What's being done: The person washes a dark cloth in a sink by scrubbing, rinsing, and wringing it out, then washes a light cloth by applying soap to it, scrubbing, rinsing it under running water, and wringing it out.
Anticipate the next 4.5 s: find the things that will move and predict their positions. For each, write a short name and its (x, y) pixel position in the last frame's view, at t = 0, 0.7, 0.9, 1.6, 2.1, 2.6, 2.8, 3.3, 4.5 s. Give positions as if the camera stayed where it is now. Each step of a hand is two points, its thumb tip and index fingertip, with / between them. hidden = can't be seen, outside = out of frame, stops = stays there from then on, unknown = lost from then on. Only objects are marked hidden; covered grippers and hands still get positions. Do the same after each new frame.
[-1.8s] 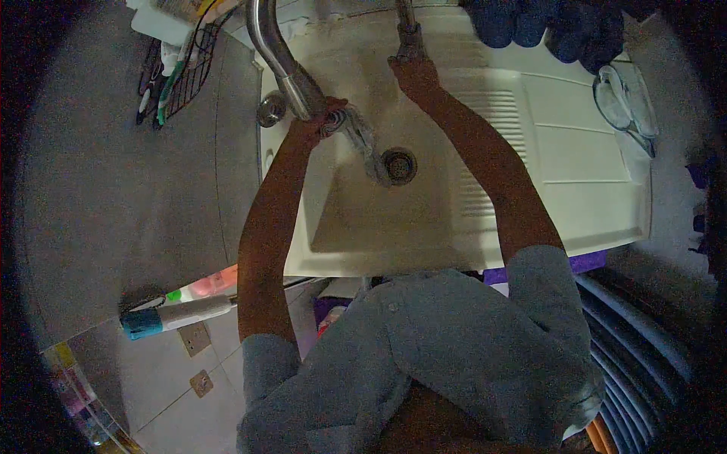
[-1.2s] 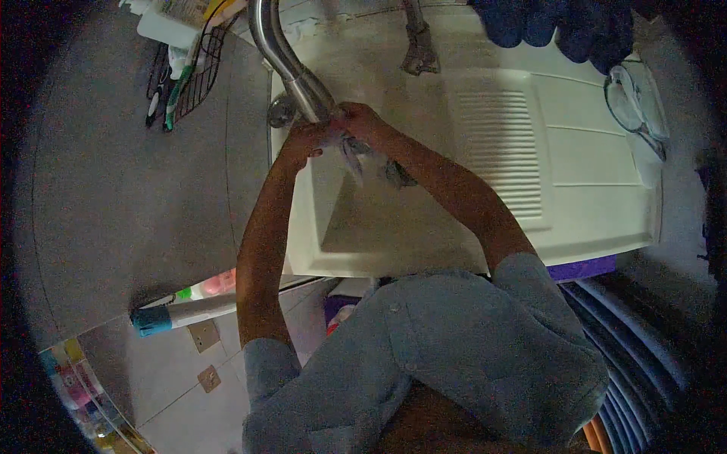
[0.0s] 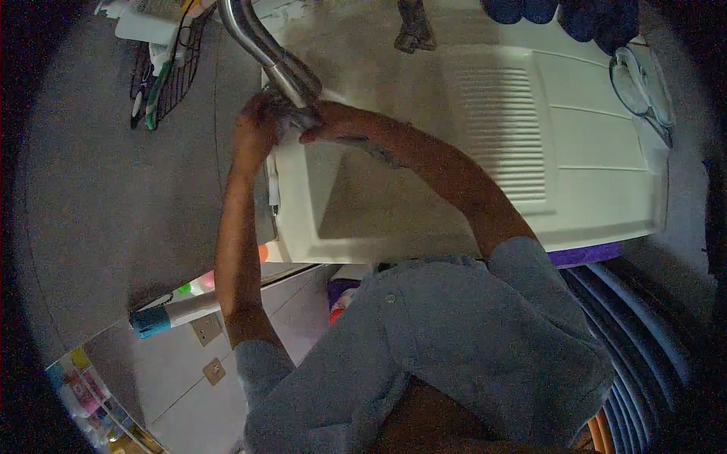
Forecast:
light gray cloth: (298, 120) (321, 123) (339, 111) (321, 132) (353, 124) (356, 133) (352, 120) (365, 146) (371, 161)
left hand: (272, 109)/(275, 101) (317, 125)/(335, 113) (323, 105)/(339, 93) (311, 115)/(328, 107) (355, 122)/(343, 99) (354, 94)/(352, 95) (353, 108)/(357, 106) (367, 146)/(366, 137) (364, 156)/(370, 145)
right hand: (305, 135)/(301, 119) (327, 127)/(315, 100) (333, 117)/(329, 83) (321, 125)/(317, 115) (332, 102)/(340, 97) (443, 47)/(443, 41) (431, 35)/(431, 25) outside outside

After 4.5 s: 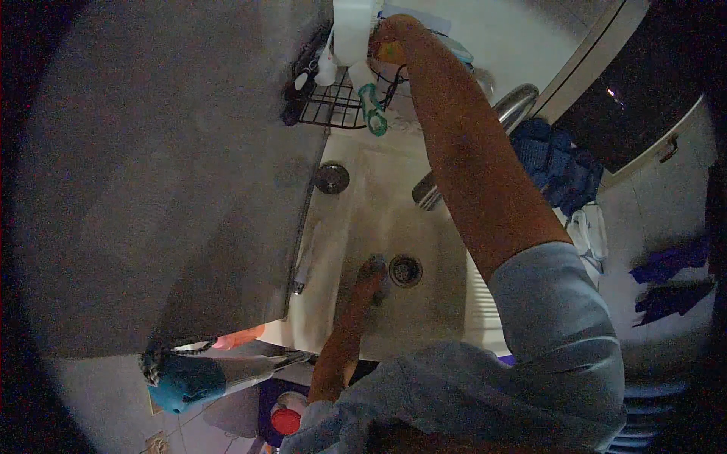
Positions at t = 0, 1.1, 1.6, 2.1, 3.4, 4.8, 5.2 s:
light gray cloth: (378, 272) (378, 280) (380, 277) (442, 236) (435, 227) (380, 275) (381, 280)
yellow soap bar: (390, 51) (403, 37) (545, 134) (414, 258) hidden (479, 252) (412, 47)
left hand: (376, 266)/(379, 258) (379, 271)/(374, 258) (369, 255)/(380, 255) (405, 236)/(425, 229) (439, 242)/(431, 227) (373, 259)/(383, 258) (379, 268)/(388, 267)
right hand: (372, 26)/(365, 19) (390, 18)/(387, 26) (579, 115)/(516, 96) (414, 270)/(433, 229) (427, 234)/(418, 224) (469, 260)/(464, 214) (390, 34)/(387, 39)

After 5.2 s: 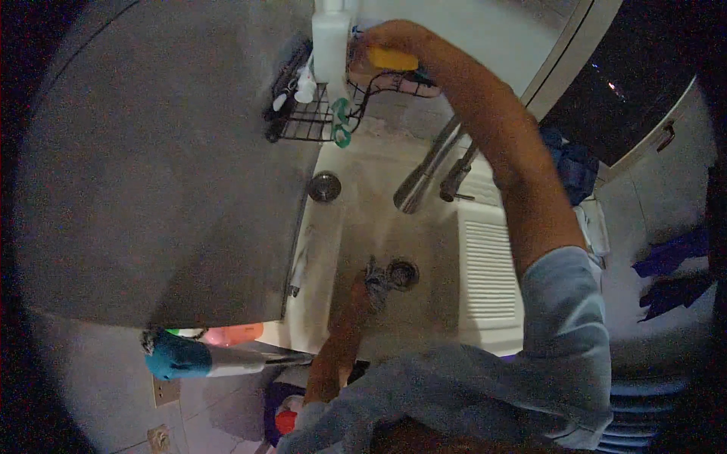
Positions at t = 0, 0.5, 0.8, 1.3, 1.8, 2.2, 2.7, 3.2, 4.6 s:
light gray cloth: (376, 283) (383, 278) (380, 277) (400, 271) (388, 272) (408, 246) (406, 261) (409, 237) (384, 256)
yellow soap bar: (392, 58) (377, 64) (378, 64) hidden hidden hidden hidden hidden hidden
left hand: (374, 271)/(383, 270) (380, 266)/(389, 260) (361, 269)/(375, 264) (382, 253)/(395, 254) (382, 257)/(382, 259) (378, 271)/(390, 257) (371, 277)/(370, 273) (375, 254)/(372, 251) (369, 260)/(368, 247)
right hand: (369, 47)/(368, 52) (362, 41)/(355, 43) (365, 41)/(363, 45) (415, 247)/(404, 247) (382, 251)/(385, 238) (420, 217)/(422, 204) (434, 221)/(427, 211) (422, 215)/(414, 216) (364, 256)/(369, 247)

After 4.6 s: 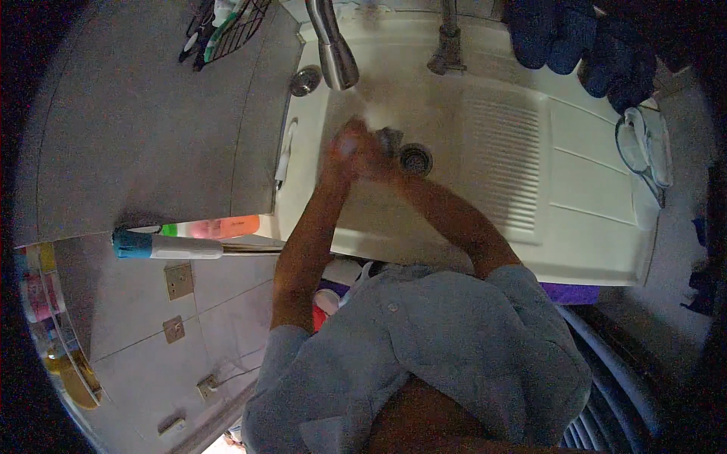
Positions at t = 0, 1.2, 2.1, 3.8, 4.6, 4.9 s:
light gray cloth: (369, 143) (369, 145) (364, 154) (347, 132) (307, 155) (304, 150)
left hand: (357, 150)/(356, 136) (371, 140)/(377, 143) (371, 134)/(377, 124) (342, 138)/(342, 121) (281, 143)/(276, 134) (266, 145)/(262, 139)
right hand: (339, 146)/(344, 136) (365, 134)/(364, 132) (352, 147)/(358, 131) (350, 129)/(344, 101) (307, 141)/(303, 129) (306, 125)/(302, 117)

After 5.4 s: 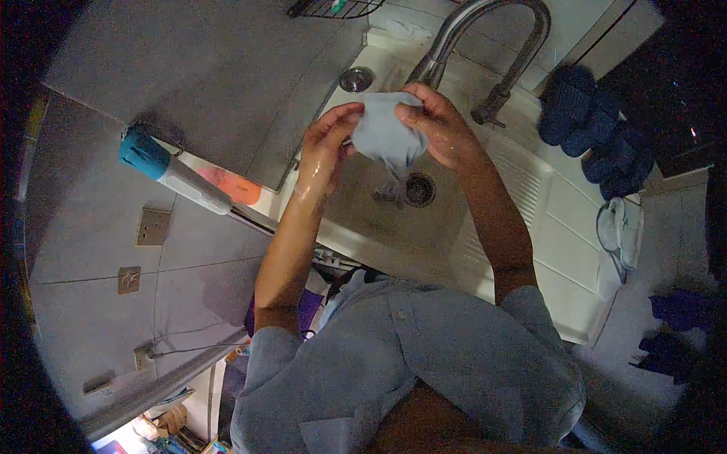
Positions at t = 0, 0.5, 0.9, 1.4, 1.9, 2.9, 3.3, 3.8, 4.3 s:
light gray cloth: (387, 136) (376, 142) (403, 164) (408, 138) (397, 123) (402, 145) (414, 143) (405, 123) (400, 145)
left hand: (356, 119)/(362, 112) (377, 110)/(388, 109) (407, 130)/(415, 135) (402, 100)/(416, 109) (394, 90)/(412, 95) (401, 124)/(414, 128) (405, 126)/(416, 132) (307, 112)/(328, 103) (366, 128)/(376, 127)
right hand: (401, 109)/(396, 102) (356, 132)/(362, 128) (397, 112)/(395, 107) (427, 85)/(420, 92) (377, 131)/(380, 126) (382, 145)/(388, 140) (428, 123)/(427, 117) (491, 153)/(486, 138) (407, 161)/(417, 143)

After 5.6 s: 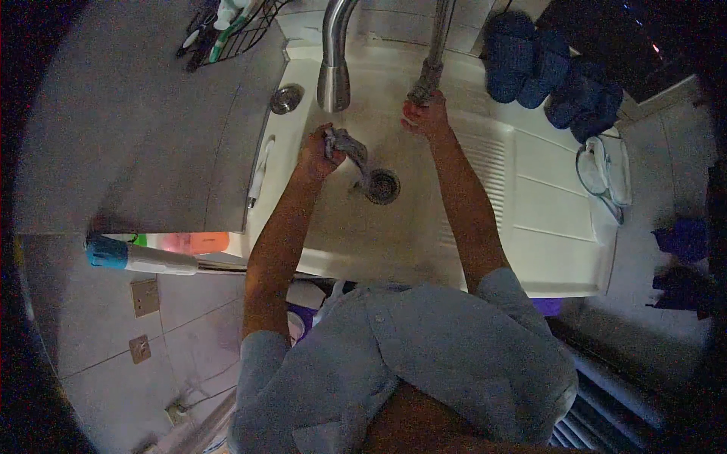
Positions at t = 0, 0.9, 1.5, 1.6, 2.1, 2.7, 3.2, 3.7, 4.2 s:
light gray cloth: (350, 151) (347, 163) (352, 159) (357, 159) (350, 179) (342, 131) (338, 140) (322, 148) (349, 138)
left hand: (327, 123)/(335, 128) (344, 140)/(342, 129) (353, 134)/(349, 123) (352, 118)/(354, 118) (335, 128)/(331, 120) (307, 99)/(306, 88) (347, 129)/(358, 126) (330, 126)/(342, 126) (348, 127)/(346, 119)
right hand: (434, 93)/(418, 104) (430, 86)/(418, 86) (432, 86)/(419, 89) (437, 90)/(425, 90) (313, 104)/(306, 112) (357, 161)/(361, 156) (323, 147)/(335, 128) (309, 157)/(324, 131) (362, 112)/(349, 115)

